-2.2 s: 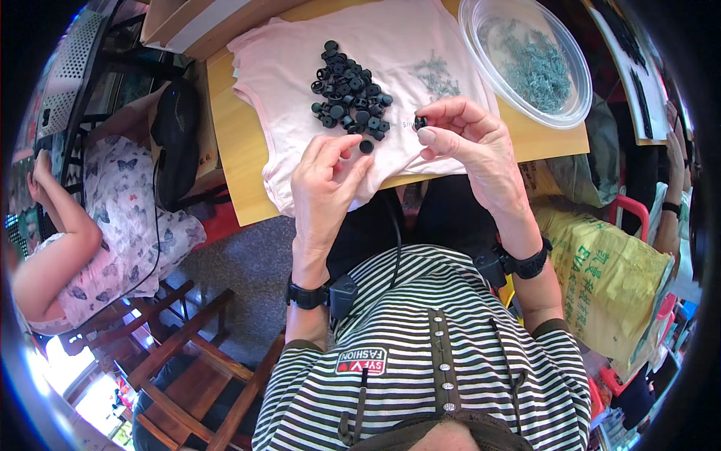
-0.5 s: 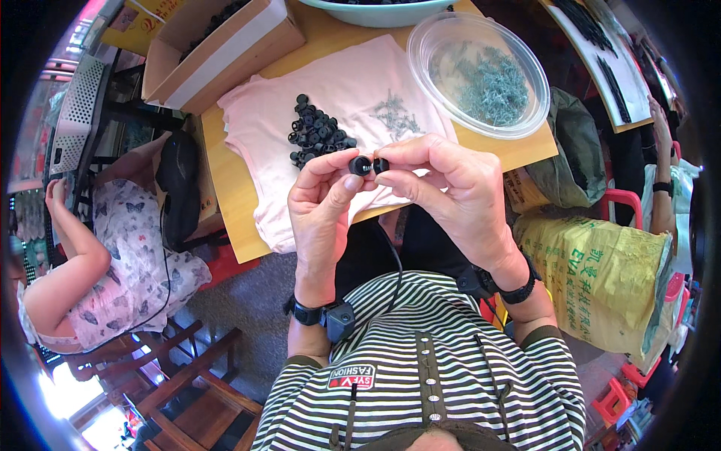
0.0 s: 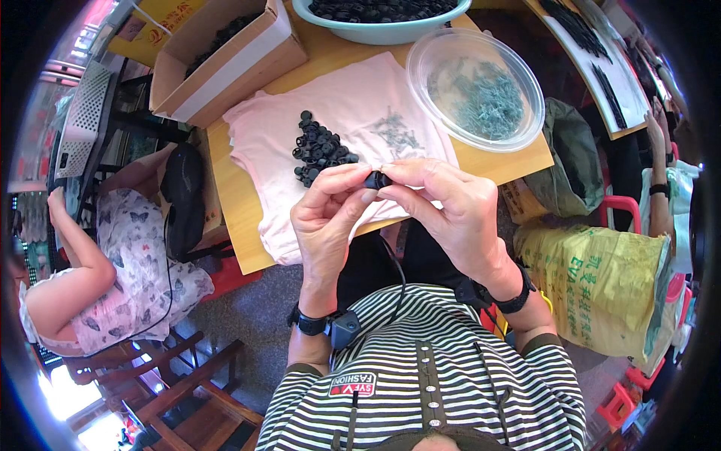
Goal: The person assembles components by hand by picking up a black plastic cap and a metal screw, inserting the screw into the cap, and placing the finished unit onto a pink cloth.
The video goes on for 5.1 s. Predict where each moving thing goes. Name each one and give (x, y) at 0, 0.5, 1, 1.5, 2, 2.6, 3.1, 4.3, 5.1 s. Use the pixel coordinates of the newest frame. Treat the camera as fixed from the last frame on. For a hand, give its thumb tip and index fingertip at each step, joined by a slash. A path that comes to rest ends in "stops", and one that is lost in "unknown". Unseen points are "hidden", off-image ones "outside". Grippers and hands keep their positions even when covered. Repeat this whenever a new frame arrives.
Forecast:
black plastic cap: (373, 180) (372, 182) (374, 180) (378, 177) (382, 35) hidden hidden hidden hidden
small black plastic insert: (383, 179) (381, 180) (380, 175) (381, 175) (385, 33) hidden hidden hidden hidden
small black plastic insert: hidden hidden hidden hidden hidden (315, 181) (347, 188) (408, 184) (411, 171)
left hand: (369, 197)/(360, 170) (370, 198)/(364, 176) (373, 197)/(363, 175) (376, 193)/(367, 178) (293, 164)/(292, 149) (320, 190)/(312, 177) (344, 201)/(337, 184) (388, 162)/(387, 152) (390, 174)/(392, 167)
right hand: (393, 193)/(395, 174) (397, 196)/(391, 174) (393, 190)/(387, 166) (387, 188)/(387, 170) (388, 50)/(385, 32) (367, 128)/(366, 106) (360, 190)/(354, 182) (415, 192)/(418, 183) (424, 175)/(412, 165)

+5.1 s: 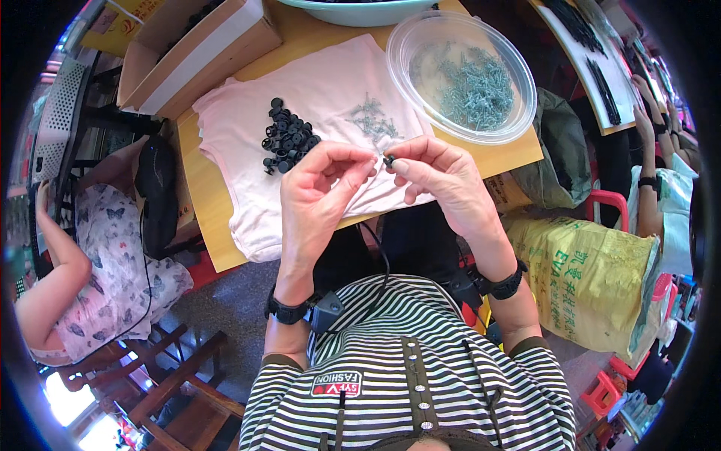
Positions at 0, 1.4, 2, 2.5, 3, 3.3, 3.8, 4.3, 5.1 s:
small black plastic insert: (390, 162) (374, 177) (371, 186) (381, 174) (380, 185) (362, 186) (359, 186) (366, 181) (364, 174)
black plastic cap: hidden (351, 181) (356, 177) (356, 187) (342, 196) (336, 190) (348, 186) (358, 184) (360, 177)
small metal screw: (380, 156) (368, 182) (370, 179) (371, 177) (371, 189) (350, 188) hidden hidden hidden
left hand: (367, 166)/(369, 158) (358, 194)/(347, 159) (354, 191)/(353, 167) (356, 202)/(347, 175) (338, 212)/(330, 184) (331, 204)/(324, 179) (344, 203)/(331, 174) (352, 200)/(348, 176) (358, 193)/(350, 176)
right hand: (403, 167)/(391, 156) (384, 182)/(375, 170) (383, 196)/(374, 181) (399, 177)/(379, 166) (392, 195)/(379, 171) (372, 202)/(367, 178) (370, 200)/(369, 177) (378, 195)/(374, 172) (376, 190)/(371, 164)

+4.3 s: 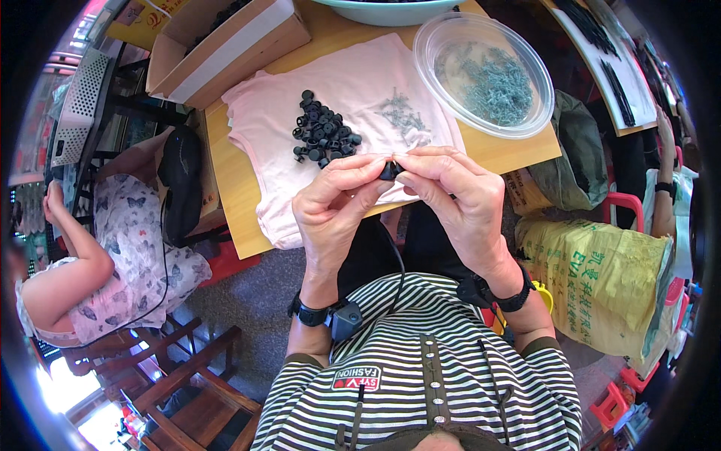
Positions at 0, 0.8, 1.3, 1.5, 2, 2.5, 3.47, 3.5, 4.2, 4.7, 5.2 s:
small black plastic insert: (395, 168) (393, 163) (389, 158) (380, 149) hidden hidden hidden hidden hidden hidden hidden
black plastic cap: (388, 171) (388, 165) (385, 160) (377, 150) hidden hidden hidden hidden hidden hidden hidden
small black plastic insert: hidden hidden hidden hidden hidden hidden (297, 128) (296, 126) (381, 162) (385, 155) (389, 159)
left hand: (381, 188)/(378, 163) (387, 181)/(380, 164) (385, 175)/(375, 161) (378, 168)/(366, 151) (303, 108)/(301, 102) (308, 108)/(305, 102) (296, 130)/(302, 116) (296, 131)/(301, 117) (378, 171)/(381, 155) (385, 167)/(388, 149) (389, 169)/(384, 141)
right hand: (406, 182)/(403, 159) (404, 179)/(400, 152) (397, 174)/(397, 155) (390, 160)/(388, 143) outside (443, 385)/(417, 371) (409, 224)/(384, 202) (407, 220)/(382, 198) (418, 176)/(413, 165) (415, 161)/(413, 149) (408, 169)/(403, 155)

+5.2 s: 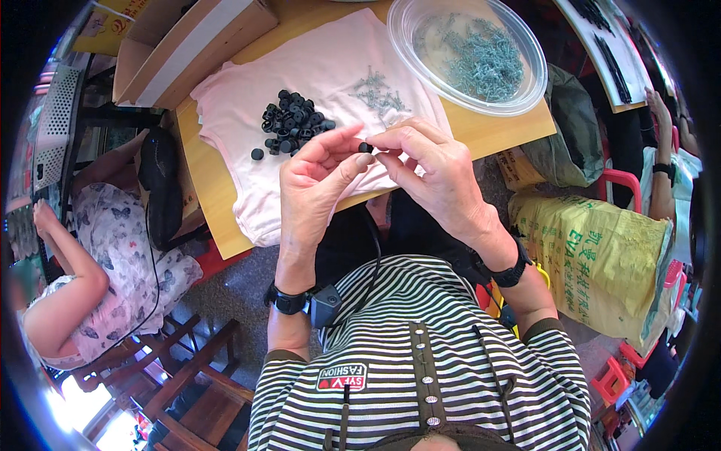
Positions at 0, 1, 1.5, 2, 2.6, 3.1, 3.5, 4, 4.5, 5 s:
black plastic cap: (257, 154) (257, 154) (257, 154) (257, 154) (257, 154) (257, 154) (257, 154) (256, 155) (277, 153) (358, 152)
small black plastic insert: (365, 148) (411, 152) (413, 151) (409, 141) (396, 148) (391, 160) (396, 147) (390, 151) (373, 152) (419, 131)
small metal screw: hidden hidden hidden (381, 136) (384, 157) (384, 158) hidden hidden hidden (408, 135)
left hand: (365, 159)/(359, 128) (384, 133)/(379, 124) (373, 141)/(361, 138) (372, 143)/(366, 139) (375, 170)/(369, 161) (372, 173)/(372, 168) (313, 171)/(304, 152) (266, 165)/(253, 144) (287, 163)/(276, 145) (361, 168)/(352, 134)
right hand: (386, 158)/(379, 143) (415, 161)/(419, 154) (421, 160)/(416, 147) (416, 150)/(406, 130) (413, 147)/(393, 137) (403, 166)/(390, 152) (406, 155)/(395, 139) (398, 159)/(389, 146) (382, 160)/(372, 143) (441, 137)/(413, 118)

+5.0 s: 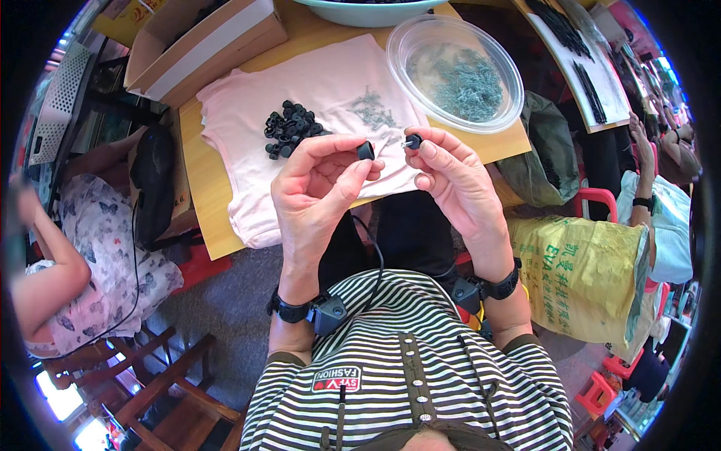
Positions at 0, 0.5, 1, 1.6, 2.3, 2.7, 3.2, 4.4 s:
black plastic cap: (365, 151) (358, 159) (371, 156) (378, 161) (376, 155) (375, 144) (360, 65) hidden
small black plastic insert: (413, 141) (381, 156) (383, 153) (386, 158) (381, 152) (378, 141) (364, 67) hidden
small metal screw: (404, 144) (368, 158) hidden hidden hidden hidden hidden hidden
left hand: (363, 170)/(357, 138) (349, 174)/(347, 140) (366, 172)/(360, 142) (372, 177)/(370, 151) (372, 175)/(364, 154) (370, 163)/(363, 144) (338, 151)/(318, 115) (316, 156)/(316, 147)
right hand: (433, 146)/(409, 130) (396, 168)/(389, 144) (395, 166)/(388, 141) (398, 166)/(389, 148) (390, 170)/(388, 143) (383, 157)/(388, 136) (368, 80)/(371, 64) (360, 170)/(361, 155)

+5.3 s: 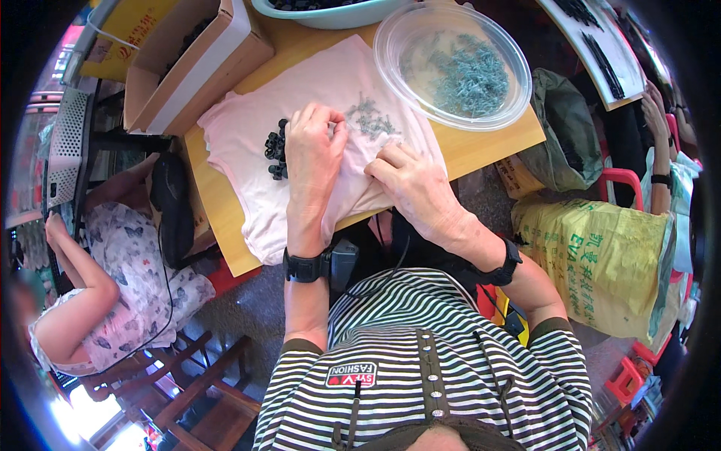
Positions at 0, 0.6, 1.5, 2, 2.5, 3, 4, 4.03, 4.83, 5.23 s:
small black plastic insert: (366, 174) (375, 174) (353, 169) (357, 198) (359, 144) (355, 190) (383, 178) (386, 178) (357, 189) (359, 186)
black plastic cap: hidden hidden hidden hidden hidden (278, 168) (339, 185) (341, 187) (345, 182) (357, 180)
small metal screw: hidden hidden (348, 165) (363, 198) hidden hidden (382, 174) (385, 175) (350, 185) hidden
left hand: (343, 125)/(338, 122) (345, 145)/(348, 126) (344, 178)/(331, 166) (361, 213)/(356, 197) (289, 181)/(281, 169) (298, 177)/(287, 169) (335, 197)/(328, 170) (337, 200)/(331, 173) (330, 193)/(333, 168) (347, 193)/(342, 169)
right hand: (389, 187)/(380, 174) (389, 181)/(381, 172) (373, 164)/(357, 155) (380, 196)/(374, 181) (389, 151)/(382, 129) (372, 197)/(367, 180) (407, 175)/(391, 155) (409, 176)/(392, 156) (375, 194)/(368, 172) (379, 191)/(371, 168)

